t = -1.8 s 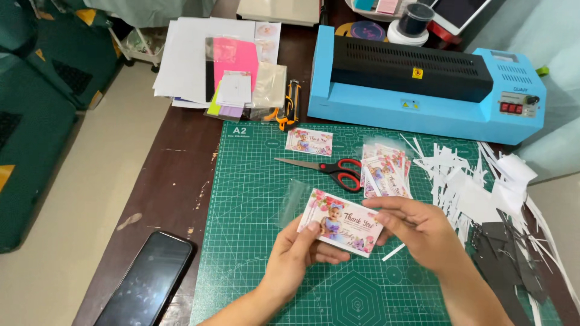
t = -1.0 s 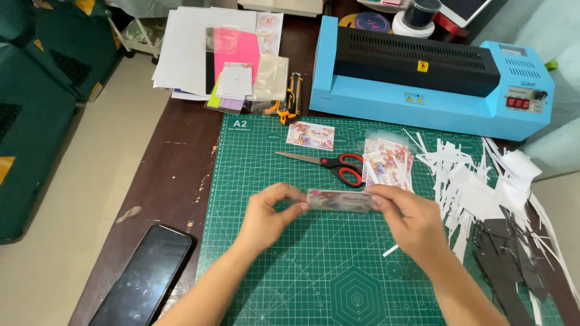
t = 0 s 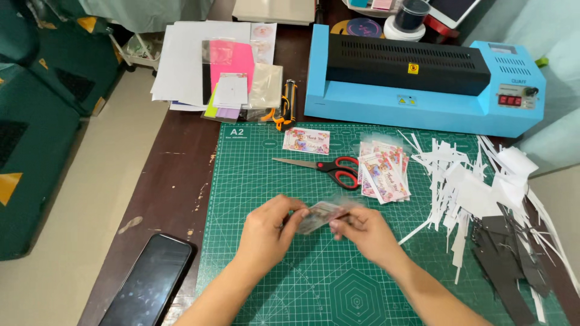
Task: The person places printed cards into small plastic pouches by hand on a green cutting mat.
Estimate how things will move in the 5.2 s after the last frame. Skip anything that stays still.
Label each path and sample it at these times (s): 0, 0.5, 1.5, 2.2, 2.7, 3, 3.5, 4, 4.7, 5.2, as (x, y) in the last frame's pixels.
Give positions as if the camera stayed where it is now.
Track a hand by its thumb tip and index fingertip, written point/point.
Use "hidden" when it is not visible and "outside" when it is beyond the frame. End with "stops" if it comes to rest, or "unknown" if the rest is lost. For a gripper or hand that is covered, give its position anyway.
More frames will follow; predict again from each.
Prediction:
floral thank-you card in clear pouch: (319, 216) (314, 215) (315, 222) (322, 211) (319, 210) (320, 213) (305, 263) (307, 263) (306, 255) (306, 265)
left hand: (303, 211)/(303, 210) (297, 213)/(295, 213) (300, 216)/(298, 223) (305, 214)/(310, 213) (304, 213)/(307, 214) (307, 221)/(304, 221) (321, 229)/(312, 212) (327, 232)/(312, 244) (316, 226)/(309, 234) (331, 244)/(313, 246)
right hand: (333, 227)/(327, 219) (333, 217)/(330, 210) (326, 228)/(324, 224) (341, 212)/(338, 209) (336, 213)/(331, 212) (336, 220)/(331, 222) (326, 241)/(315, 231) (330, 233)/(320, 231) (355, 223)/(355, 226) (329, 250)/(323, 244)

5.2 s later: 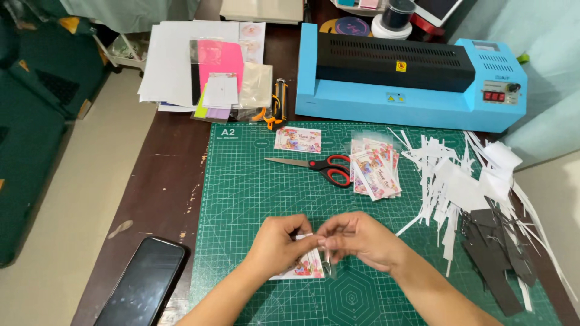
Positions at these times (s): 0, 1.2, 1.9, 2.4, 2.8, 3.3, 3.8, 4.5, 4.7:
floral thank-you card in clear pouch: (301, 263) (297, 245) stops
thin clear adhesive backing strip: (328, 261) (412, 170) hidden hidden hidden hidden hidden hidden hidden
left hand: (325, 241)/(307, 243) (299, 212)/(298, 217) stops
right hand: (324, 247)/(318, 241) (429, 167)/(426, 165) (482, 191)/(471, 155) (458, 174)/(445, 163) (464, 172)/(465, 143) (471, 166)/(463, 143) (442, 171)/(443, 140) (505, 147)/(489, 129) (488, 148)/(468, 144)

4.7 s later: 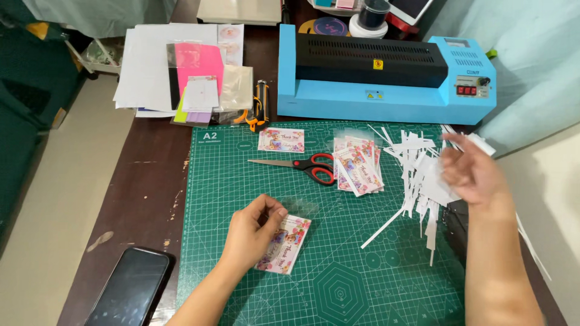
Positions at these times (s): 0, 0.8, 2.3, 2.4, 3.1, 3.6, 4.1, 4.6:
floral thank-you card in clear pouch: (284, 243) (295, 230) (293, 235) (293, 235) (293, 234) (294, 234) (295, 235) (293, 214)
left hand: (282, 212)/(281, 218) (291, 258)/(293, 258) (289, 261)/(270, 263) (288, 259)/(270, 263) (278, 261)/(299, 248) (281, 272)/(279, 247) (292, 266)/(280, 250) (286, 223)/(285, 227)
right hand: (462, 140)/(443, 137) (320, 256)/(315, 249) (313, 261)/(322, 245) (312, 261)/(314, 250) (323, 260)/(298, 246) (322, 266)/(313, 244) (302, 263)/(288, 196) (321, 232)/(303, 229)

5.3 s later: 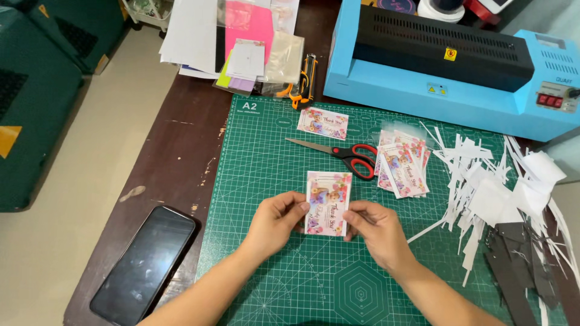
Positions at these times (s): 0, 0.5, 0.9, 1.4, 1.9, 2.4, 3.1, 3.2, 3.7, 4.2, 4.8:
floral thank-you card in clear pouch: (327, 204) (269, 145) (258, 130) stops
floral thank-you card in clear pouch: (403, 169) (403, 169) (403, 169) (408, 170) (332, 218) (325, 255) (313, 242) (319, 247) (319, 272) (299, 225) (304, 220)
thin clear adhesive backing strip: hidden hidden hidden hidden hidden hidden hidden hidden (347, 286) (464, 175) hidden
left hand: (307, 205)/(312, 210) (248, 144)/(253, 141) (256, 143)/(245, 117) (297, 187)/(297, 178) (321, 194)/(330, 195) (350, 237)/(348, 209) (336, 222)/(325, 223) (346, 236)/(329, 229) (351, 268)/(333, 253) (309, 190)/(304, 199) (304, 185)/(297, 198)
right hand: (348, 219)/(342, 209) (324, 233)/(314, 222) (351, 217)/(344, 213) (421, 184)/(437, 162) (343, 247)/(336, 228) (351, 237)/(340, 232) (378, 225)/(375, 230) (360, 233)/(356, 237) (351, 270)/(348, 267) (473, 172)/(470, 170) (519, 196)/(496, 178)

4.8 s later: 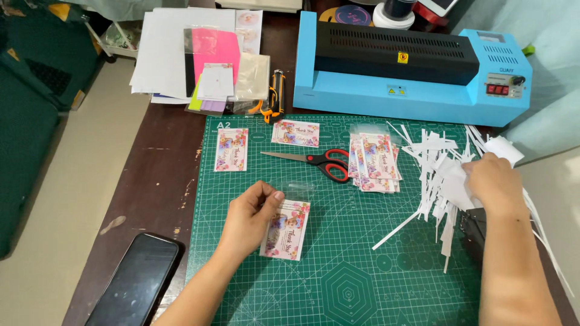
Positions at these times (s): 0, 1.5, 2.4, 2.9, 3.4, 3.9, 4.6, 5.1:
floral thank-you card in clear pouch: (285, 229) (304, 214) (306, 216) (301, 216) (310, 210) (292, 221) stops
left hand: (280, 195)/(274, 208) (298, 211)/(297, 205) (293, 212)/(295, 211) (293, 208)/(295, 203) (300, 218)/(297, 218) (289, 256)/(285, 254) (292, 249)/(283, 251) (292, 245)/(279, 245)
right hand: (485, 180)/(464, 167) (325, 215)/(323, 211) (323, 214)/(326, 217) (321, 217)/(323, 219) (323, 217)/(318, 208) (316, 250)/(316, 246) (310, 249)/(320, 246) (310, 244)/(322, 246)

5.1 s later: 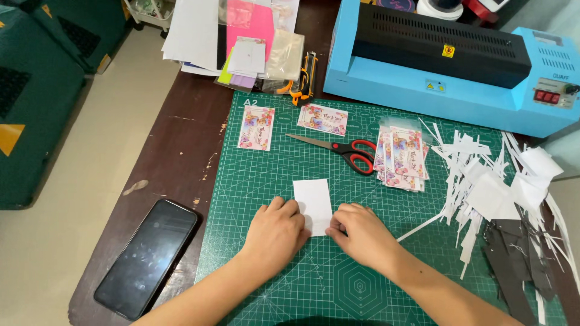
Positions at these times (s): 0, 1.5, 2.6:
left hand: (308, 231)/(295, 229) (303, 234)/(322, 218) (286, 204)/(296, 217)
right hand: (326, 232)/(338, 236) (334, 236)/(320, 218) (306, 231)/(310, 222)

